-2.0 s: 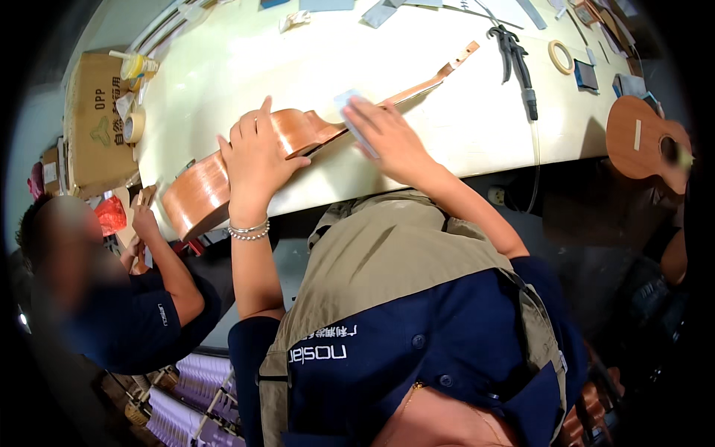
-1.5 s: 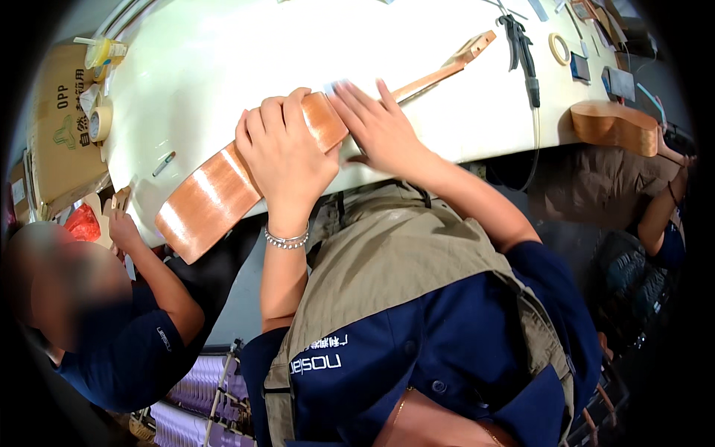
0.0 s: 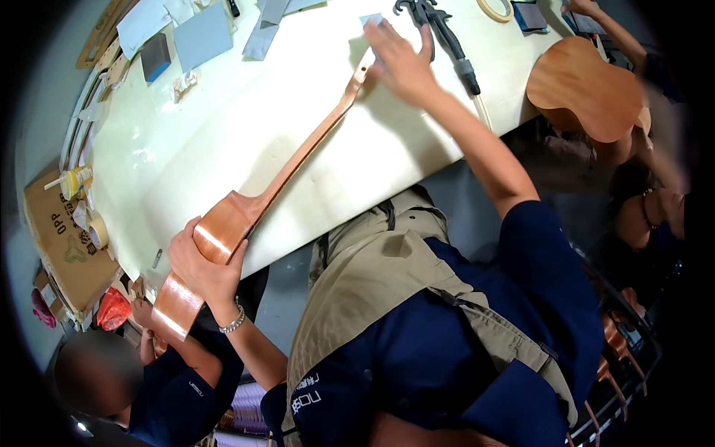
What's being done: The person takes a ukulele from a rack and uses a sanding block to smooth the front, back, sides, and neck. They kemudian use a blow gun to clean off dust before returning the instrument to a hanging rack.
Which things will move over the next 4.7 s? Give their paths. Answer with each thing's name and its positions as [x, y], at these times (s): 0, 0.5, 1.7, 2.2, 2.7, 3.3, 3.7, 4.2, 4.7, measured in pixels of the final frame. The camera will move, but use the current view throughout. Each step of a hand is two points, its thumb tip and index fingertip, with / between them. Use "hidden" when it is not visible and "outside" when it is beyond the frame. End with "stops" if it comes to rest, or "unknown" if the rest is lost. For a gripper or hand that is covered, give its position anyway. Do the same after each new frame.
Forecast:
wooden ukulele with taped fretboard: [244, 209] [271, 203] hidden [267, 195] [248, 188] [248, 202] [240, 182] [243, 208] [238, 211]
gray-blue sanding block: [374, 28] [389, 34] [301, 134] [329, 90] [302, 105] [245, 178] [266, 149] [394, 45] [388, 50]
left hand: [241, 241]/[200, 221] [293, 242]/[264, 223] unknown
right hand: [368, 78]/[356, 44] [375, 79]/[372, 41] [326, 161]/[302, 134] [340, 109]/[334, 78] [311, 128]/[302, 93] [284, 189]/[259, 160] [293, 176]/[271, 140] [370, 73]/[376, 40] [376, 82]/[375, 54]

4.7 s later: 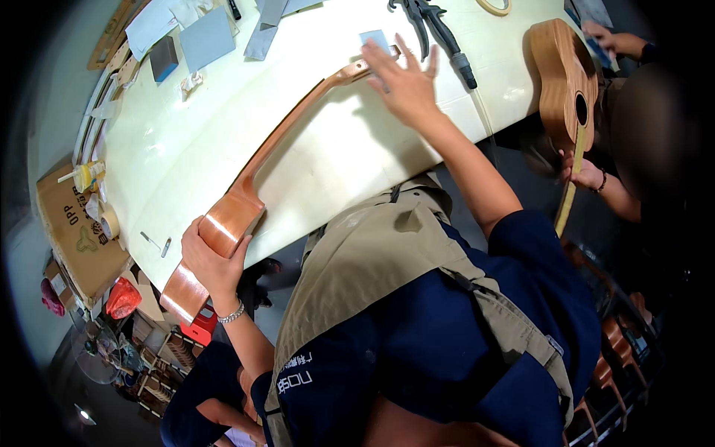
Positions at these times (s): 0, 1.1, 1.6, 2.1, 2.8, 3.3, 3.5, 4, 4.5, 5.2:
wooden ukulele with taped fretboard: [240, 201] [222, 156] [207, 171] [247, 207] [248, 204] [248, 206] [245, 208] [253, 263] [349, 329] [412, 391]
gray-blue sanding block: [375, 47] [364, 23] [323, 40] [325, 85] [351, 70] [319, 85] [351, 37] [311, 47] stops
black blow gun: [440, 31] [440, 31] [440, 31] [440, 31] [440, 31] [440, 31] [440, 31] [441, 21] [342, 273] [374, 316]
left hand: [247, 238]/[203, 219] [239, 143]/[229, 135] [224, 165]/[215, 151] [285, 148]/[285, 115] [287, 148]/[287, 116] [293, 148]/[286, 116] [315, 141]/[291, 117] [304, 191]/[279, 189] [324, 333]/[325, 333] [417, 416]/[415, 407]
right hand: [371, 78]/[370, 51] [387, 55]/[382, 15] [367, 73]/[350, 35] [335, 122]/[331, 83] [340, 113]/[334, 77] [327, 115]/[317, 84] [347, 55]/[355, 14] [431, 35]/[442, 31] [363, 270]/[359, 259] [391, 310]/[384, 293]

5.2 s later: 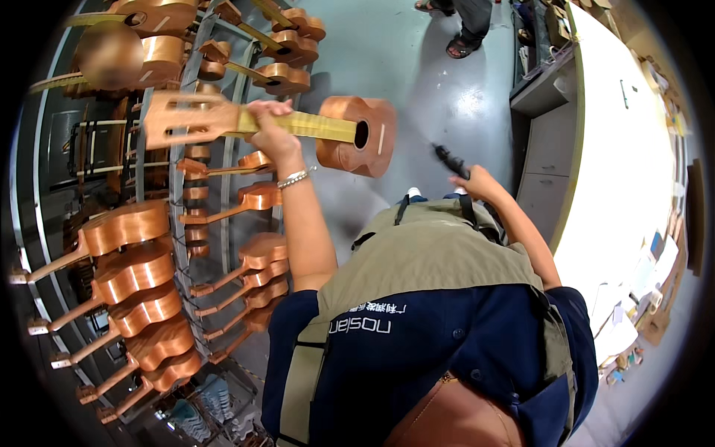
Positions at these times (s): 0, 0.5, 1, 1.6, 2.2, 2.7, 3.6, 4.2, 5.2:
wooden ukulele with taped fretboard: [313, 126] [288, 144] [254, 144] [236, 159] [325, 128] [417, 129] [357, 106] [280, 106] [252, 105]
black blow gun: [452, 163] [445, 171] [449, 178] [421, 175] [441, 187] hidden hidden hidden hidden
left hand: [250, 104]/[266, 107] [193, 167]/[204, 159] [130, 180]/[151, 175] [146, 187]/[177, 162] [270, 82]/[272, 97] [409, 87]/[403, 81] [318, 84]/[319, 90] [227, 106]/[238, 110] [243, 104]/[238, 116]
right hand: [445, 186]/[456, 188] [444, 195]/[457, 196] [463, 197]/[472, 198] [443, 201]/[449, 198] [445, 199]/[451, 177] [558, 357]/[555, 358] [575, 118]/[593, 112] [432, 33]/[437, 15] [433, 41]/[439, 28]

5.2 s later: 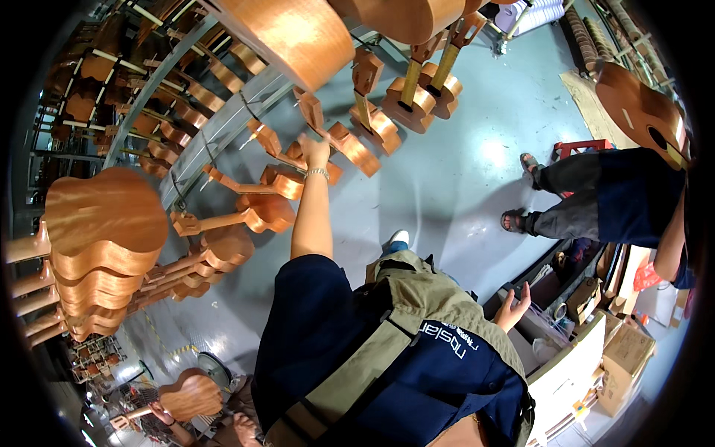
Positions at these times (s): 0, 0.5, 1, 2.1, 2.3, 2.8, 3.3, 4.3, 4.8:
wooden ukulele with taped fretboard: [288, 163] [296, 165] [314, 196] [482, 434] [508, 427] [513, 443] outside outside outside
left hand: [327, 133]/[310, 131] [286, 163]/[276, 155] [305, 193]/[295, 181] [576, 403]/[572, 396] [564, 407]/[559, 407] [565, 424]/[560, 423] outside outside outside
right hand: [512, 290]/[526, 283] [502, 293]/[516, 283] [478, 310]/[493, 301] [447, 440]/[455, 423] [457, 446]/[468, 431] outside outside outside outside

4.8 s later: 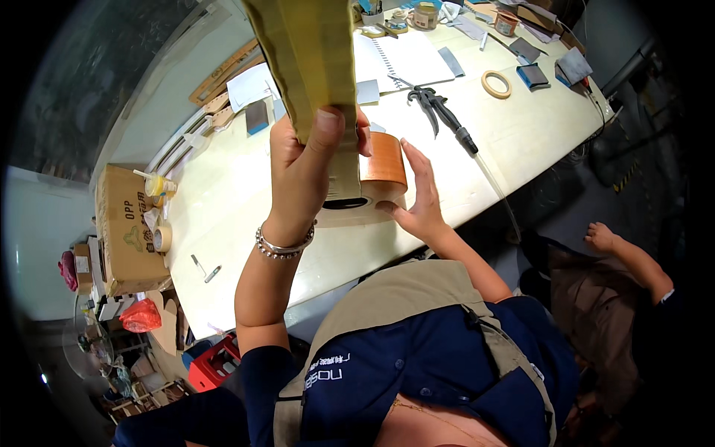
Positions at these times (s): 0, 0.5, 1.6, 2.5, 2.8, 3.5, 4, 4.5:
wooden ukulele with taped fretboard: [346, 168] [265, 168] [345, 130] [234, 216] [260, 277] [241, 240] [251, 232] [251, 229]
gray-blue sanding block: [375, 127] [375, 127] [375, 127] [375, 127] [375, 127] [337, 142] [311, 209] [314, 201]
left hand: [312, 102]/[360, 120] [221, 117]/[210, 81] [376, 52]/[386, 43] [202, 204]/[200, 201] [186, 339]/[197, 320] [148, 248]/[166, 236] [161, 226]/[181, 219] [141, 228]/[169, 223]
right hand: [376, 203]/[394, 151] [373, 208]/[382, 179] [379, 184]/[380, 125] [302, 227]/[279, 200] [361, 233]/[349, 210] [355, 164]/[344, 142] [336, 230]/[307, 208] [327, 230]/[303, 200]

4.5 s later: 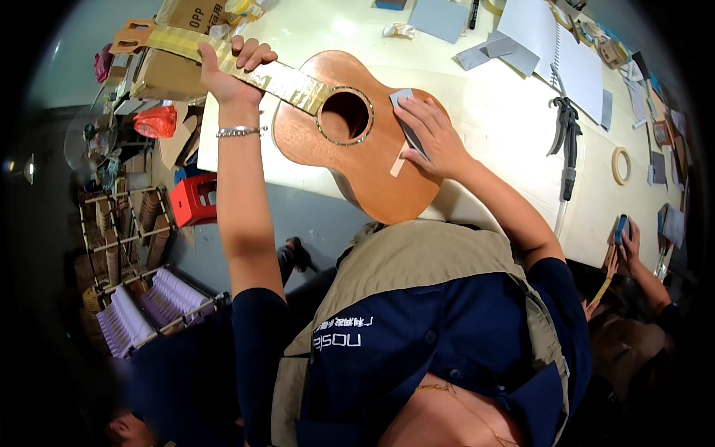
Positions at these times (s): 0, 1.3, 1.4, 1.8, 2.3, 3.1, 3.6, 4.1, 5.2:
wooden ukulele with taped fretboard: [324, 103] [310, 127] [306, 138] [330, 158] [345, 164] [337, 162] [338, 164] [357, 157] [354, 141]
gray-blue sanding block: [410, 121] [406, 125] [439, 110] [495, 127] stops
white spiral notebook: [555, 50] [555, 50] [555, 50] [555, 50] [557, 45] [568, 53] [577, 66] stops
small flat metal scraper blade: hidden hidden hidden hidden hidden [510, 49] [507, 44] hidden [356, 145]
left hand: [195, 45]/[232, 51] [186, 90]/[221, 87] [186, 107]/[216, 103] [237, 169]/[256, 157] [275, 151]/[289, 147] [274, 146]/[287, 143] [275, 147]/[288, 144] [288, 147]/[302, 142] [363, 158]/[343, 125]
right hand: [401, 155]/[399, 110] [401, 170]/[401, 124] [425, 155]/[436, 113] [488, 140]/[501, 119] [527, 72]/[551, 59] [539, 70]/[545, 64] [506, 60]/[511, 56] [517, 49]/[520, 50] [378, 151]/[374, 144]

